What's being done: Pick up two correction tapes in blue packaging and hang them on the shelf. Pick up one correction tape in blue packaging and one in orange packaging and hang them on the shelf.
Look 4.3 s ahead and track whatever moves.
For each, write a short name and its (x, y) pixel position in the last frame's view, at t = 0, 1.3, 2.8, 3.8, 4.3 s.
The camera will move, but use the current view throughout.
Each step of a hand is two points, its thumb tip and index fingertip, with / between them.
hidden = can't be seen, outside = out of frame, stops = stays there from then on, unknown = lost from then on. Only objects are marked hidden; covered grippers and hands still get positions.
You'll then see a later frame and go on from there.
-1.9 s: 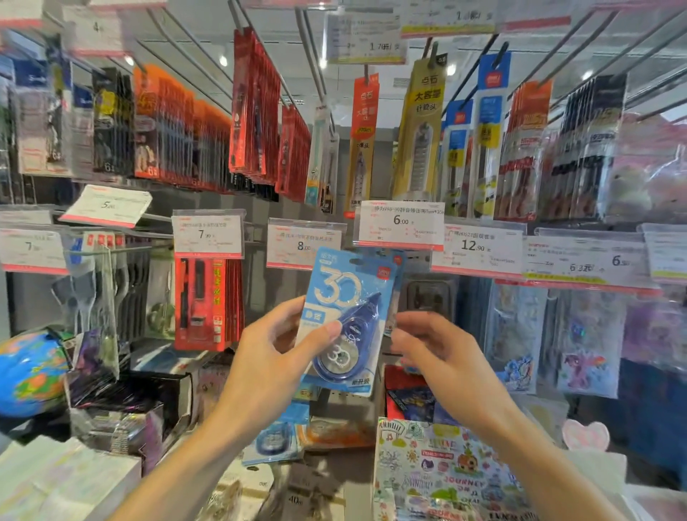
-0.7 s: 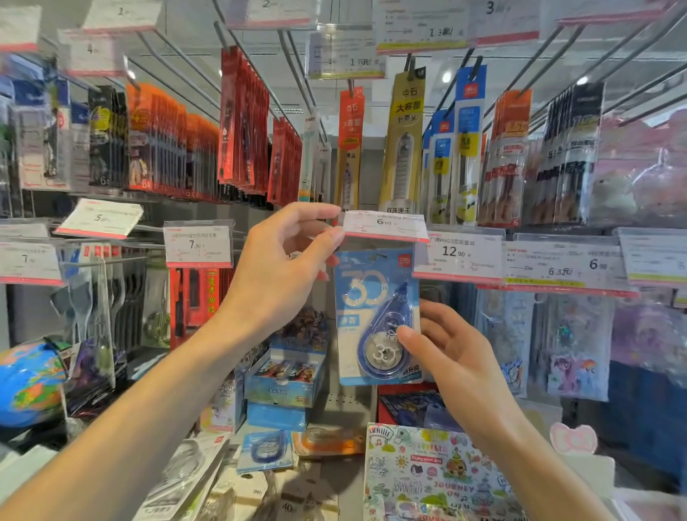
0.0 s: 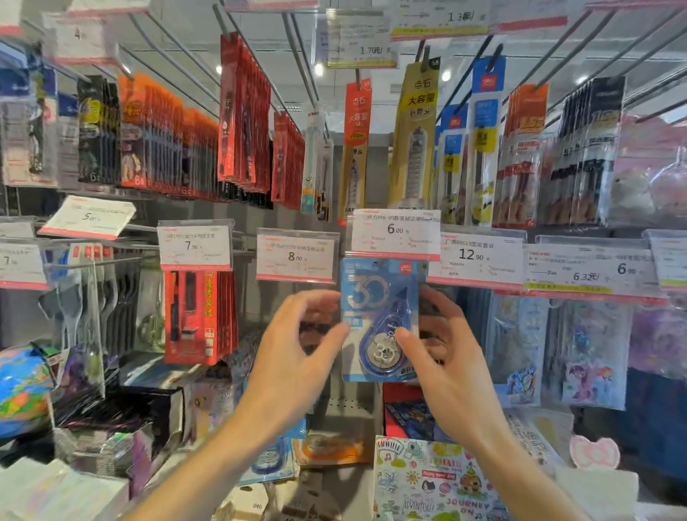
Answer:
blue correction tape pack: (380, 319) (370, 299) stops
blue correction tape pack: (268, 459) (268, 459) (268, 459) (276, 439) (248, 427)
left hand: (345, 322)/(345, 298) (323, 401)/(325, 391) (233, 437)/(240, 429) (251, 432)/(258, 409) (234, 426)/(242, 404)
right hand: (402, 327)/(421, 286) (454, 400)/(444, 405) (294, 452)/(287, 461) (288, 446)/(301, 442) (290, 441)/(289, 440)

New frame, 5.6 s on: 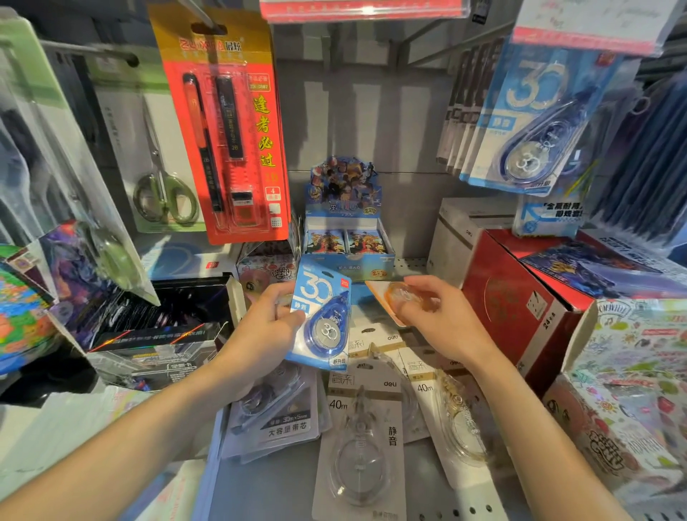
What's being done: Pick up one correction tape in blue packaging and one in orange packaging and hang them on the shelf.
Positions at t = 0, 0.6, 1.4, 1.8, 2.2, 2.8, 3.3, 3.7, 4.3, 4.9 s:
blue correction tape pack: (320, 317) (320, 324) (338, 308) (488, 276) outside outside outside outside (666, 127) (630, 120)
orange correction tape pack: (397, 301) (363, 321) (390, 349) hidden hidden hidden hidden hidden hidden hidden
left hand: (300, 313)/(305, 291) (330, 326)/(328, 309) (350, 320)/(348, 292) (500, 289)/(499, 263) outside outside outside outside (671, 145)/(631, 121) (624, 170)/(572, 122)
right hand: (398, 303)/(402, 279) (361, 356)/(361, 279) (412, 327)/(419, 303) (611, 301)/(582, 255) outside outside outside outside outside outside

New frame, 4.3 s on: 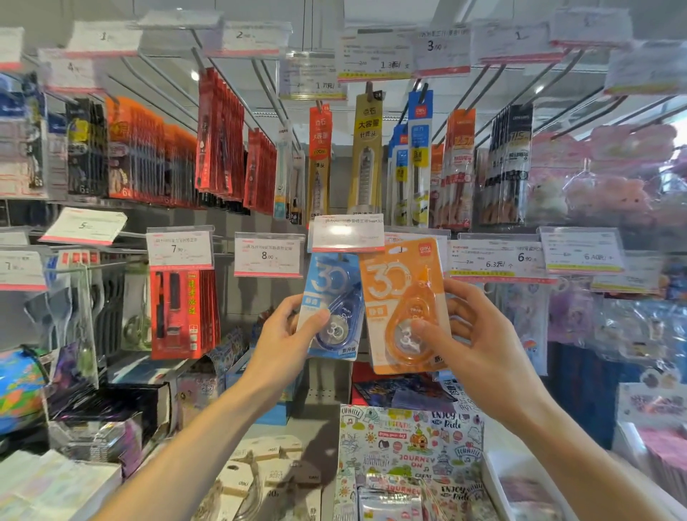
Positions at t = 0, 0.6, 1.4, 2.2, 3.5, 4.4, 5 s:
blue correction tape pack: (333, 304) (332, 299) (344, 286) stops
orange correction tape pack: (405, 306) (390, 335) (361, 359) (343, 303) (340, 301) (345, 301) (339, 300)
left hand: (326, 312)/(320, 301) (316, 323)/(307, 299) (308, 232)/(305, 206) (308, 230)/(310, 213) (322, 302)/(304, 272) (323, 276)/(318, 268) (325, 285)/(319, 277)
right hand: (415, 323)/(429, 286) (403, 354)/(413, 316) (375, 374)/(380, 339) (355, 317)/(367, 290) (347, 311)/(366, 283) (367, 277)/(356, 290) (366, 284)/(364, 290)

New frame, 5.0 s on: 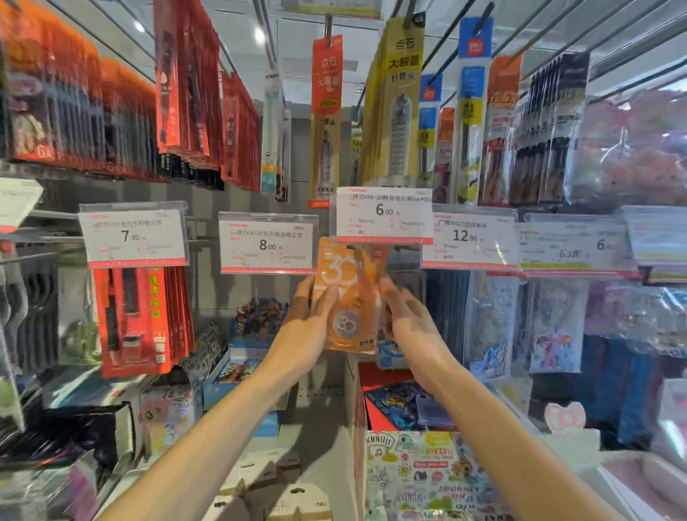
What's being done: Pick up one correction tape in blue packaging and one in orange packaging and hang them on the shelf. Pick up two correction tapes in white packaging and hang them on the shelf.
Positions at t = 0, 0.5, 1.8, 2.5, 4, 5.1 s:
white correction tape pack: outside outside outside outside (263, 500) (226, 400)
white correction tape pack: hidden hidden outside outside outside (169, 434)
left hand: (334, 280)/(321, 267) (306, 356)/(305, 342) outside outside outside/(198, 477) (88, 435)/(102, 367)
right hand: (386, 278)/(380, 284) (441, 356)/(431, 359) outside outside outside (182, 443)/(225, 375)

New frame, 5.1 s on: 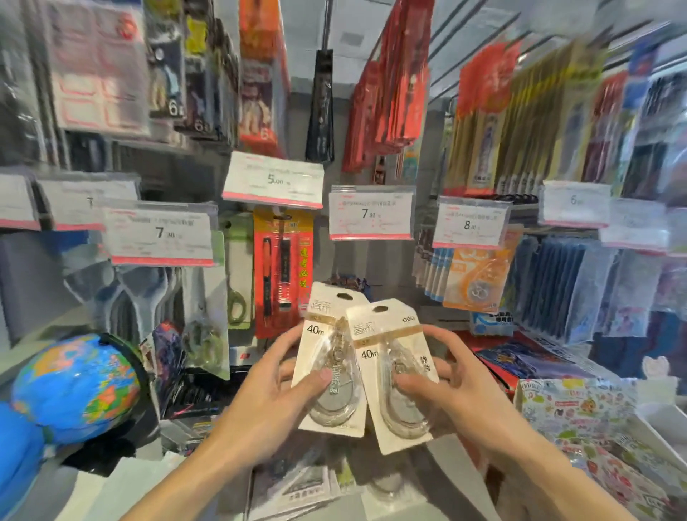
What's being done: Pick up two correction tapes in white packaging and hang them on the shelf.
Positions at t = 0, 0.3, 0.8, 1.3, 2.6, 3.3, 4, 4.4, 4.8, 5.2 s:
white correction tape pack: (332, 362) (419, 343) (491, 320) (481, 282) (442, 283) (436, 286) (458, 312) (478, 321) (507, 309) (506, 312)
white correction tape pack: (396, 374) (493, 350) (559, 301) (567, 302) (464, 288) (433, 281) (451, 283) (463, 283) (477, 284) (477, 284)
8.00 price tag: (470, 226) (470, 226) (470, 226) (479, 198) (471, 225) stops
left hand: (329, 375)/(316, 324) (408, 353)/(402, 298) (475, 326)/(457, 266) (467, 303)/(447, 240) (434, 303)/(402, 244) (422, 308)/(400, 256) (434, 330)/(420, 289) (468, 328)/(456, 282) (454, 248)/(444, 223) (469, 244)/(455, 204)
right hand: (401, 382)/(414, 331) (491, 354)/(499, 303) (547, 298)/(540, 253) (559, 306)/(544, 253) (452, 281)/(463, 240) (428, 277)/(440, 254) (470, 311)/(450, 314) (479, 323)/(466, 306) (515, 310)/(506, 291) (514, 314)/(502, 292)

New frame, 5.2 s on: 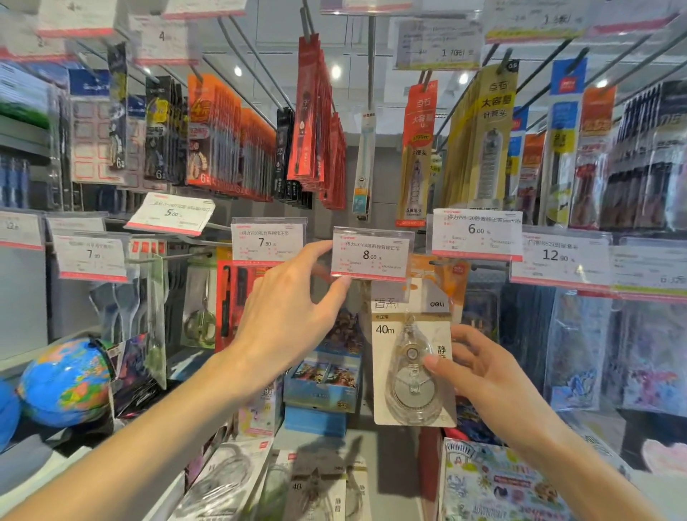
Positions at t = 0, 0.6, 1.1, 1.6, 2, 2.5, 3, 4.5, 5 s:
white correction tape pack: (413, 352) (384, 325) (371, 318) (366, 316) (359, 311) (360, 311) (375, 297) stops
white correction tape pack: (317, 494) (317, 494) (317, 494) (317, 494) (317, 494) (317, 494) (317, 494) outside (311, 481)
8.00 price tag: (370, 255) (382, 232) (380, 235) (371, 250) stops
left hand: (351, 274)/(343, 234) (337, 228)/(344, 209) (334, 235)/(344, 222) (332, 319)/(329, 287) (352, 293)/(333, 256) (353, 291)/(337, 262) (315, 339)/(319, 330) (233, 488)/(241, 474) (269, 485)/(276, 461)
right hand: (429, 357)/(425, 331) (400, 329)/(400, 306) (383, 317)/(391, 287) (381, 328)/(401, 268) (366, 307)/(386, 269) (364, 308)/(383, 272) (389, 346)/(385, 338) (316, 502)/(335, 504) (311, 482)/(318, 466)

